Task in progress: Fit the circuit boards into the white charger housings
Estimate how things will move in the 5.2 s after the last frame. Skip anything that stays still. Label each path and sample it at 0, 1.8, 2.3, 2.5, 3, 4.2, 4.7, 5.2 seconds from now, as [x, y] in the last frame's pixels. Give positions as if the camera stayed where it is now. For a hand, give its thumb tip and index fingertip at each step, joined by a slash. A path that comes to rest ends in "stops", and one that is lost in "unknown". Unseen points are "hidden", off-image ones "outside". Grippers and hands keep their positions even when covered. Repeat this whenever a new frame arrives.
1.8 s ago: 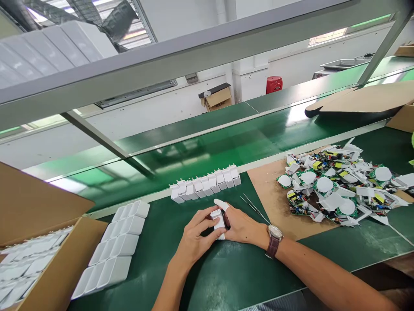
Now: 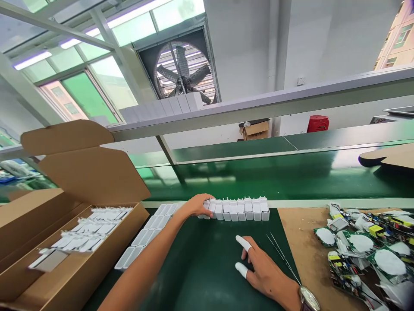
assembled white charger: [206, 207] [55, 268] hidden hidden hidden hidden hidden hidden
pair of white chargers: [215, 209] [70, 260] [57, 261] hidden hidden hidden hidden hidden
group of three white chargers: [233, 210] [233, 210] [233, 210] [233, 210] [228, 211] [38, 249] hidden hidden
left hand: [211, 218]/[215, 201] [66, 245]/[57, 244] [51, 216]/[28, 216] [137, 199]/[138, 185] [231, 222]/[236, 204] [72, 238]/[39, 215] unknown

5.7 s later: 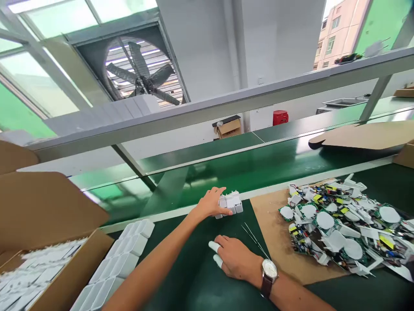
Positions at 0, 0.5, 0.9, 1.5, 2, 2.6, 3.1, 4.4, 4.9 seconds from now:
pair of white chargers: [222, 206] [217, 210] [220, 211] outside [138, 292] [130, 301] [131, 301] outside outside
assembled white charger: [231, 205] [226, 214] [224, 212] outside [149, 301] [146, 310] stops
left hand: [230, 216]/[226, 191] [226, 219]/[214, 186] [225, 221]/[209, 185] outside outside/[157, 270] outside/[144, 281] outside/[138, 264] outside outside
right hand: [218, 259]/[212, 249] [218, 259]/[213, 251] [228, 250]/[216, 248] [226, 251]/[219, 249] [218, 251]/[213, 253] stops

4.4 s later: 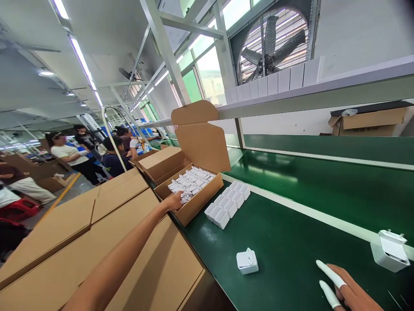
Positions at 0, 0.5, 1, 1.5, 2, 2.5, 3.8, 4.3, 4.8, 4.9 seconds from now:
assembled white charger: [247, 262] [247, 262] [247, 262] [270, 251] [375, 250] [321, 231] [164, 183] [165, 194] stops
assembled white charger: [390, 251] [390, 251] [390, 251] [390, 251] [390, 254] [328, 235] [168, 188] [169, 197] stops

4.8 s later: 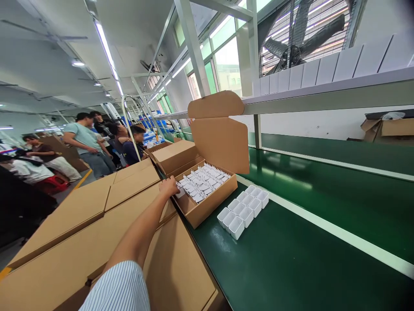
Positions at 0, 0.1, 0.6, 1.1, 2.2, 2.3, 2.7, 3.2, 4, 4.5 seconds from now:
white charger housing: [237, 228] [237, 228] [235, 227] [325, 257] [369, 296] [372, 300] [336, 269] [343, 279] [343, 274] outside
left hand: [180, 186]/[176, 182] [181, 187]/[176, 182] [235, 238]/[235, 224] [345, 283]/[326, 270] outside/[367, 303] outside/[368, 305] [342, 285]/[343, 258] [343, 292]/[351, 263] [360, 288]/[349, 256] outside

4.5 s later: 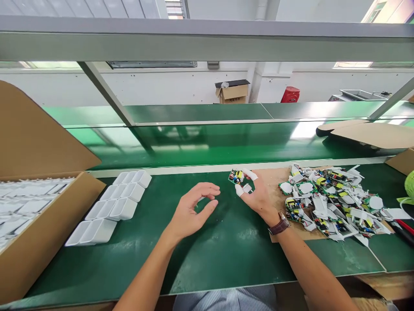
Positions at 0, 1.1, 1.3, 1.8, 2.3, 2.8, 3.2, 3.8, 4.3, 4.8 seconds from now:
white charger housing: [197, 206] [197, 206] [197, 206] [197, 206] [202, 195] [206, 195] [208, 196] [210, 198] [209, 197] [213, 199]
circuit board with white plug cap: [237, 177] [251, 170] [250, 171] [250, 172] [233, 184] [220, 193] [218, 196] [218, 195] [218, 196] [217, 203]
left hand: [215, 201]/[218, 198] [234, 195]/[231, 177] [220, 166]/[222, 165] [236, 177]/[231, 163] [203, 203]/[200, 177] [210, 203]/[211, 184] [208, 202]/[212, 187] [211, 204]/[215, 189] [212, 204]/[215, 188] [213, 209]/[216, 189]
right hand: [241, 186]/[243, 169] [252, 179]/[260, 161] [251, 180]/[258, 162] [251, 180]/[258, 162] [237, 193]/[237, 175] [229, 203]/[226, 184] [227, 205]/[220, 188] [227, 206]/[220, 188] [226, 205]/[220, 187] [227, 203]/[218, 193]

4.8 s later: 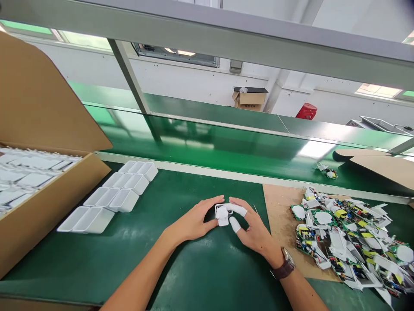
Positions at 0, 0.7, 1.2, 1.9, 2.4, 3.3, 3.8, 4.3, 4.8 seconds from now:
white charger housing: [221, 212] [221, 210] [222, 210] [229, 208] [234, 211] [227, 221] [226, 218] [225, 185] [254, 190]
circuit board with white plug cap: [224, 216] [220, 202] [219, 203] [235, 191] [233, 198] [230, 212] [228, 211] hidden hidden
left hand: [218, 221]/[224, 198] [219, 214]/[218, 186] [217, 213]/[220, 194] [188, 183]/[200, 181] [231, 221]/[231, 198] [230, 224]/[229, 207] [230, 222]/[227, 207] [233, 190]/[224, 177] [265, 192]/[259, 174]
right hand: [236, 219]/[228, 205] [230, 219]/[218, 210] [229, 218]/[222, 207] [234, 209]/[232, 200] [239, 207]/[230, 208] [226, 227]/[231, 195] [222, 228]/[230, 193] [221, 228]/[223, 210] [217, 232]/[220, 227]

